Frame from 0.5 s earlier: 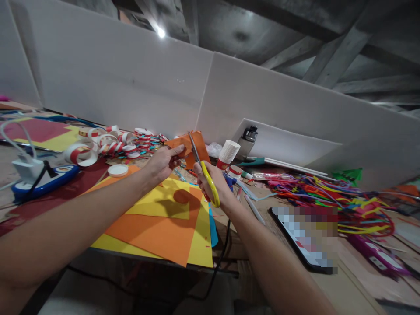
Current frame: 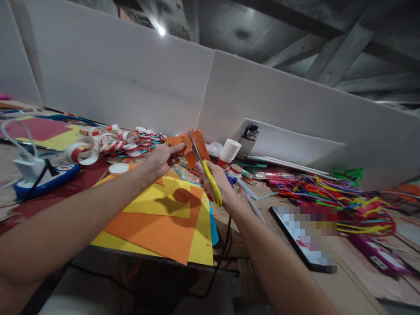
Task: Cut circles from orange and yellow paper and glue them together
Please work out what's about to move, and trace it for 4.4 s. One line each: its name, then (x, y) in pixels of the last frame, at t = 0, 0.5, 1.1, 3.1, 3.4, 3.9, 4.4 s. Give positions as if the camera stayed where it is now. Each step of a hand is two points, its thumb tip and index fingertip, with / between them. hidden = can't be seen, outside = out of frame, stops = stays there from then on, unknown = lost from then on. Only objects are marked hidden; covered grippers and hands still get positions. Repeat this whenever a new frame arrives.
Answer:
yellow-handled scissors: (206, 171) (206, 171) (207, 171) (217, 166) (209, 163) (227, 157) (213, 165)
small orange paper piece: (192, 147) (192, 147) (193, 150) (183, 156) (192, 168) (202, 169) (191, 158)
orange paper circle: (182, 145) (182, 146) (183, 147) (177, 154) (178, 152) (179, 148) (180, 145)
left hand: (185, 145)/(183, 144) (187, 146)/(182, 144) (192, 149)/(187, 147) (181, 159)/(176, 152) (188, 176)/(191, 171) (208, 162)/(205, 164) (186, 144)/(183, 145)

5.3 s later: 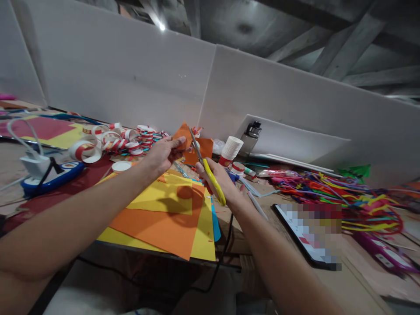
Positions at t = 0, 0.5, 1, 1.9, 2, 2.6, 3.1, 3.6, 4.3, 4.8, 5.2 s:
small orange paper piece: (195, 148) (197, 150) (196, 151) (194, 153) (194, 153) (191, 159) (189, 159) (188, 162) (186, 171) (183, 173) (182, 172)
orange paper circle: (183, 140) (188, 145) (188, 146) (189, 146) (189, 146) (187, 146) (187, 146) (186, 147) (181, 149) (176, 151) (172, 155)
left hand: (186, 138)/(183, 138) (192, 145)/(189, 144) (192, 146)/(189, 144) (195, 147)/(190, 146) (194, 147)/(190, 146) (193, 147)/(190, 146) (194, 147)/(190, 147) (195, 148)/(191, 147) (185, 152)/(184, 151) (180, 156)/(177, 154) (176, 159)/(168, 156)

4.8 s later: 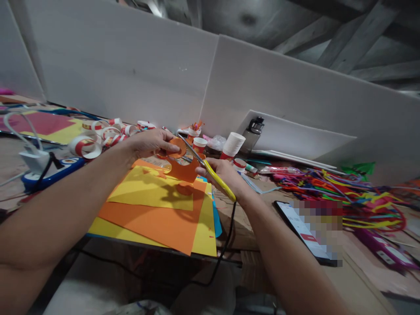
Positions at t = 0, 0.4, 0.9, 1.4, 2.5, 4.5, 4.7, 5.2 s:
yellow-handled scissors: (207, 166) (206, 168) (206, 170) (206, 169) (206, 170) (209, 165) (217, 161) (208, 166)
orange paper circle: (177, 147) (173, 150) (172, 153) (171, 152) (172, 153) (181, 143) (186, 144) (186, 142)
left hand: (181, 152)/(178, 149) (177, 155)/(169, 152) (174, 160)/(167, 157) (173, 157)/(168, 156) (176, 158)/(174, 157) (185, 145)/(184, 143) (192, 145)/(190, 143) (190, 138)/(185, 139)
right hand: (194, 169)/(204, 175) (193, 173)/(203, 177) (195, 178)/(201, 179) (195, 177)/(205, 180) (194, 177)/(208, 180) (195, 165)/(201, 170) (201, 159)/(205, 160) (195, 162)/(198, 164)

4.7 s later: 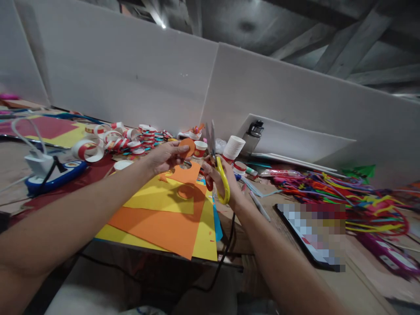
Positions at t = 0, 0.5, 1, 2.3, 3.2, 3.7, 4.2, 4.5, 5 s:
yellow-handled scissors: (217, 164) (208, 169) (206, 169) (208, 167) (222, 163) (213, 170) (215, 167) stops
orange paper circle: (186, 148) (186, 146) (187, 147) (186, 148) (192, 160) (165, 186) stops
orange paper circle: hidden hidden hidden hidden (203, 165) (201, 180) (202, 175) (189, 174) (190, 203)
left hand: (192, 148)/(190, 147) (190, 142)/(186, 143) (191, 144)/(187, 144) (190, 146)/(187, 145) (193, 157)/(194, 159) (173, 182)/(175, 176) (188, 183)/(187, 180) (187, 173)/(189, 170) (163, 190)/(169, 182)
right hand: (201, 162)/(205, 163) (195, 165)/(198, 167) (193, 165)/(196, 172) (196, 163)/(202, 174) (204, 167)/(213, 158) (205, 180)/(204, 171) (207, 178)/(206, 166) (208, 174)/(210, 165) (208, 176)/(206, 165)

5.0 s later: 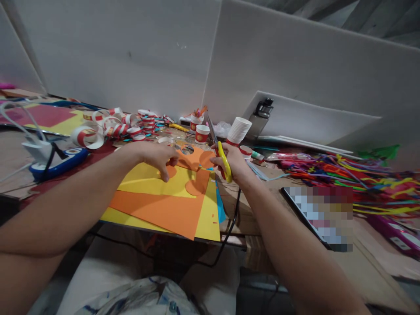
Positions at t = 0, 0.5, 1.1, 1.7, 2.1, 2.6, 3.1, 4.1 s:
yellow-handled scissors: (219, 149) (219, 149) (221, 149) (220, 149) (216, 155) (221, 148) (232, 144) (239, 143)
small orange paper piece: (190, 157) (190, 157) (190, 157) (190, 157) (192, 161) (202, 143) (215, 143) (218, 131)
orange paper circle: (168, 171) (171, 157) (184, 180) (184, 180) (184, 180) (184, 180) (184, 180) (197, 144)
left hand: (167, 175)/(172, 168) (172, 153)/(176, 151) (195, 162)/(196, 163) (185, 162)/(182, 152) (183, 161)/(186, 147) (191, 142)/(189, 137) (191, 142)/(185, 139) (199, 144)/(191, 146)
right hand: (212, 161)/(210, 149) (212, 161)/(211, 150) (212, 159)/(213, 148) (214, 159)/(214, 147) (220, 163)/(216, 155) (205, 150)/(214, 141) (217, 148)/(225, 138) (220, 143)/(231, 138)

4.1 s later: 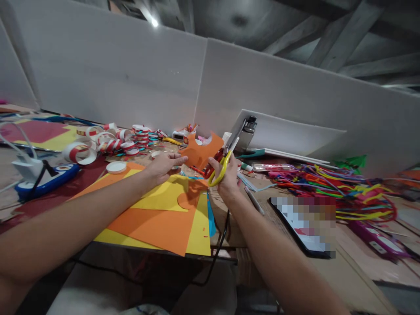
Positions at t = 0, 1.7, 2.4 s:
yellow-handled scissors: (226, 157) hidden (211, 161)
small orange paper piece: (201, 152) (198, 150) (183, 134)
orange paper circle: (188, 158) (191, 156) (180, 139)
left hand: (190, 158)/(182, 160) (193, 153)/(193, 152) (181, 136)/(178, 131)

